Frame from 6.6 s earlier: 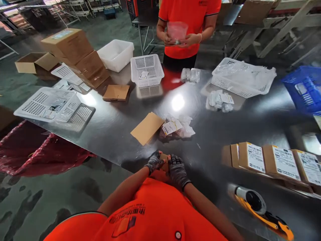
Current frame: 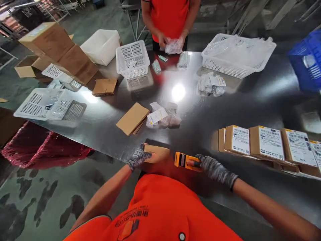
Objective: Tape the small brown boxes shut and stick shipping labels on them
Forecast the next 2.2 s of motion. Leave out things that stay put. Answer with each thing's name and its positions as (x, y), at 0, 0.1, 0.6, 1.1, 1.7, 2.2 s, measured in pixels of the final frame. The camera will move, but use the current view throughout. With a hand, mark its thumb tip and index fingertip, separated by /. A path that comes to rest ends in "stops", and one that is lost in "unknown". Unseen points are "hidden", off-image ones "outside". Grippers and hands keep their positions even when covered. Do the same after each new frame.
small brown cardboard box: (156, 156) (150, 152) (130, 161) (137, 158) (142, 156) (143, 160)
yellow and black tape dispenser: (188, 162) (184, 161) (164, 158) (146, 154) (150, 162) (153, 169)
left hand: (158, 152)/(150, 145) (151, 151)/(145, 143) (122, 149)/(139, 145) unknown

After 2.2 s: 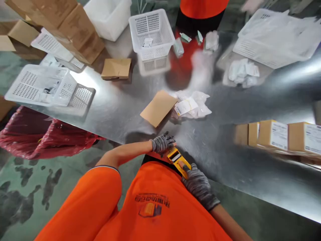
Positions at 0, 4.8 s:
yellow and black tape dispenser: (180, 163) (208, 173)
left hand: (164, 157)/(173, 147) (161, 127)/(179, 126)
right hand: (183, 174)/(180, 162) (169, 163)/(171, 141)

